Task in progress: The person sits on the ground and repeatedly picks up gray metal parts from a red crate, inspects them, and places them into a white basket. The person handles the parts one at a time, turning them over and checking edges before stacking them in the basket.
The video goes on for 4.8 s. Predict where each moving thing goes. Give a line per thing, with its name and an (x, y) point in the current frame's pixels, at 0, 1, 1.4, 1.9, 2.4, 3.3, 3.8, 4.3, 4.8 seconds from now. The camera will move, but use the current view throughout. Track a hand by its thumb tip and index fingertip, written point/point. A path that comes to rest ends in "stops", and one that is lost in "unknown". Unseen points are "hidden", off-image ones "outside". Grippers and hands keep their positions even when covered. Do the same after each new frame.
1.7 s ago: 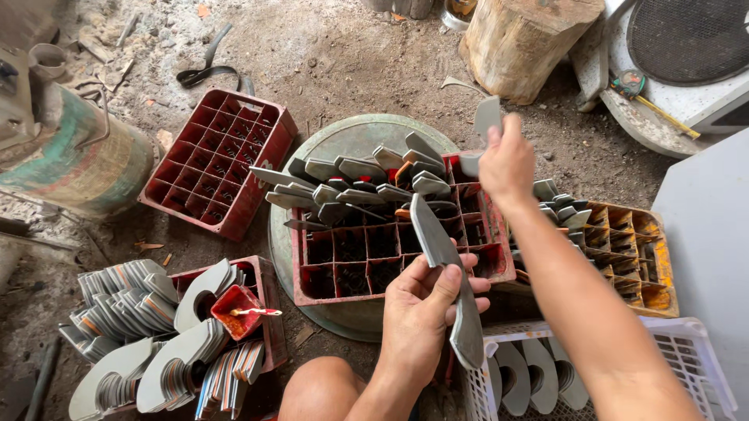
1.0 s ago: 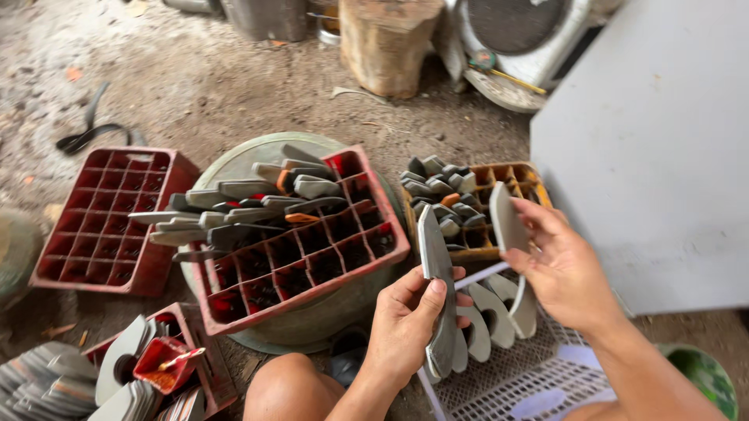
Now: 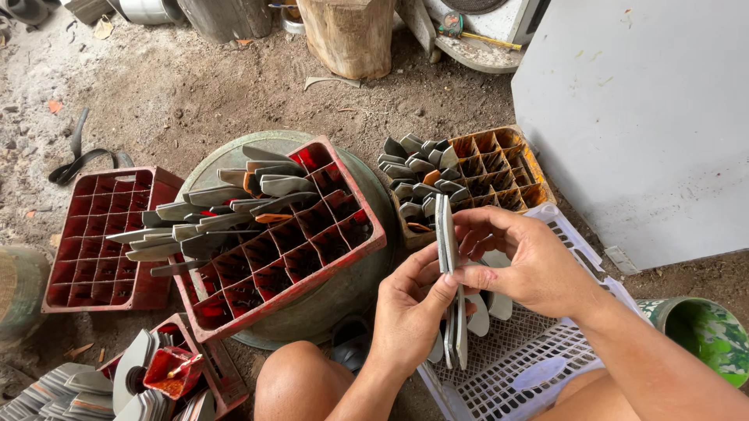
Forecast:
gray C-shaped metal plate: (445, 277) (475, 284) (472, 282) (477, 278) (475, 278) (481, 275) (491, 269) (478, 276) (490, 271)
gray C-shaped metal plate: (453, 277) (481, 284) (479, 283) (487, 279) (481, 279) (490, 276) (497, 270) (483, 276) (493, 272)
left hand: (455, 273)/(454, 241) (485, 296)/(469, 290) (481, 290)/(462, 271) (487, 291)/(483, 272) (485, 287)/(480, 281) (484, 291)/(476, 282) (454, 265)/(484, 280) (456, 270)/(479, 310) (423, 267)/(484, 320)
right hand: (456, 280)/(446, 225) (480, 286)/(483, 200) (481, 283)/(475, 195) (495, 250)/(488, 191) (481, 250)/(465, 210) (506, 247)/(476, 205) (517, 211)/(491, 213) (495, 218)/(475, 217) (544, 214)/(500, 218)

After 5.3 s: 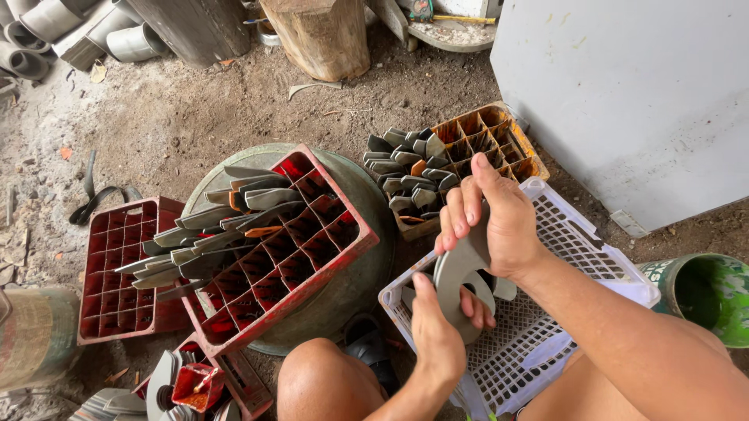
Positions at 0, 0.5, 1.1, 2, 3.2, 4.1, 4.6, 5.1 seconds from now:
gray C-shaped metal plate: (454, 267) (474, 245) (472, 238) (451, 227) (452, 263) (448, 260) (406, 252) hidden
gray C-shaped metal plate: (458, 267) (477, 246) (474, 238) (453, 227) (453, 263) (449, 260) (407, 252) hidden
left hand: (412, 275)/(468, 309) (485, 285)/(470, 267) (471, 291)/(453, 252) (469, 275)/(442, 242) (376, 277)/(364, 266) (389, 294)/(373, 280) (406, 312)/(384, 311) (394, 294)/(375, 291)
right hand: (485, 157)/(481, 217) (478, 160)/(442, 202) (480, 151)/(450, 191) (448, 196)/(464, 189) (469, 274)/(468, 259) (463, 271)/(465, 248) (369, 243)/(370, 238) (288, 190)/(279, 185)

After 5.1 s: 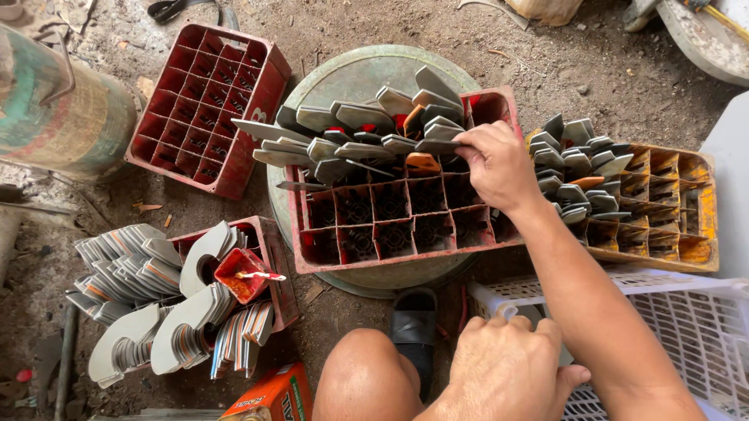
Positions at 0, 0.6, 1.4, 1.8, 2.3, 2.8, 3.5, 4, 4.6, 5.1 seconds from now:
dark gray C-shaped metal plate: (440, 146) (451, 128) (464, 125) (456, 155) (454, 137) (445, 150) (689, 324) outside outside outside
left hand: (581, 383)/(538, 351) (583, 380)/(536, 350) (584, 372)/(541, 344) (588, 378)/(542, 355) (587, 378)/(542, 350) (583, 378)/(540, 349) (640, 367)/(622, 359) outside outside outside
right hand: (461, 151)/(457, 139) (466, 135)/(465, 126) (478, 133)/(484, 123) (472, 154)/(476, 141) (468, 146)/(475, 135) (444, 161)/(454, 143) (734, 302)/(719, 230) outside outside outside

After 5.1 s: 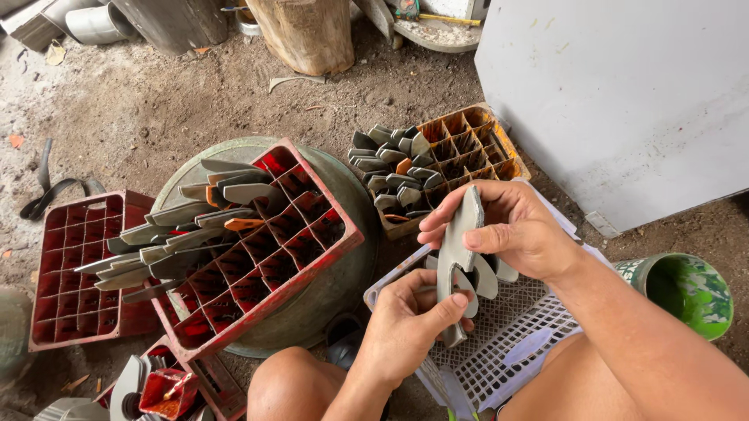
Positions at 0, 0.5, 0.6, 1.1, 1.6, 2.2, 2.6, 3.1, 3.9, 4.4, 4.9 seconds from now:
left hand: (462, 296)/(461, 284) (454, 276)/(460, 291) (449, 272)/(461, 287) (439, 272)/(454, 271) (450, 278)/(458, 279) (455, 290)/(458, 272) (451, 287)/(455, 268) (453, 292)/(462, 294) (459, 280)/(462, 278) (458, 279)/(455, 277) (461, 275)/(439, 276)
right hand: (471, 237)/(443, 214) (440, 268)/(439, 153) (443, 257)/(453, 145) (436, 256)/(435, 174) (458, 214)/(435, 207) (450, 245)/(444, 157) (445, 266)/(432, 175) (446, 265)/(436, 176) (452, 234)/(430, 208) (463, 216)/(434, 195) (498, 157)/(476, 213)

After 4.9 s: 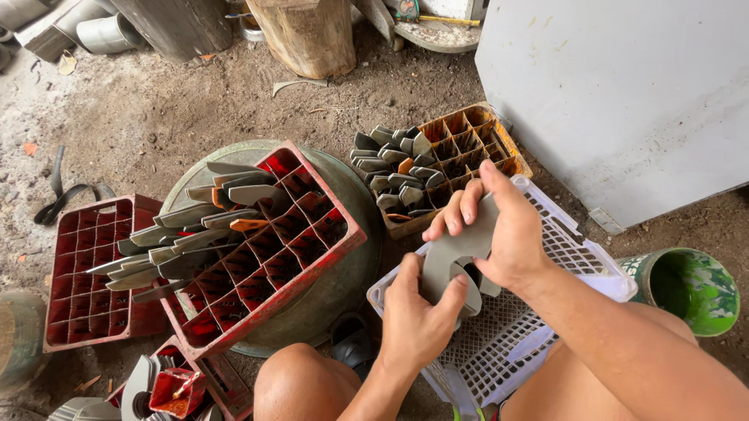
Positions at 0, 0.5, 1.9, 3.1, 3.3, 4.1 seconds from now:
dark gray C-shaped metal plate: (454, 251) (466, 248) (358, 286) (294, 256) (273, 261) (420, 271)
light gray C-shaped metal plate: (255, 195) (255, 195) (255, 195) (220, 172) (268, 128) (452, 256)
left hand: (461, 275)/(439, 276) (470, 283)/(448, 293) (372, 286)/(375, 271) (293, 274)/(303, 249) (279, 267)/(289, 251) (425, 273)/(422, 255)
right hand: (492, 158)/(473, 212) (492, 164)/(471, 208) (341, 189)/(348, 232) (234, 171)/(212, 152) (271, 136)/(272, 105) (453, 265)/(445, 194)

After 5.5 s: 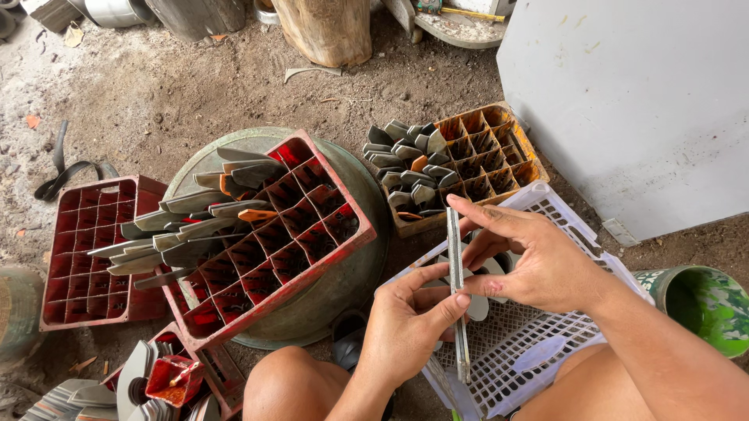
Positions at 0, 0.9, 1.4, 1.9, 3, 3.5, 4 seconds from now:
dark gray C-shaped metal plate: (455, 292) (459, 306) (457, 295) (459, 296) (458, 282) (475, 292) (463, 268)
light gray C-shaped metal plate: (461, 292) (466, 306) (466, 295) (466, 296) (465, 282) (486, 291) (473, 268)
left hand: (466, 297)/(455, 267) (469, 306)/(462, 291) (467, 300)/(458, 280) (468, 305)/(457, 286) (470, 297)/(475, 302) (457, 273)/(477, 314) (418, 261)/(463, 283)
right hand: (468, 293)/(449, 199) (463, 307)/(444, 215) (468, 279)/(438, 207) (459, 257)/(439, 235) (458, 242)/(447, 226) (505, 176)/(487, 238) (527, 160)/(478, 219)

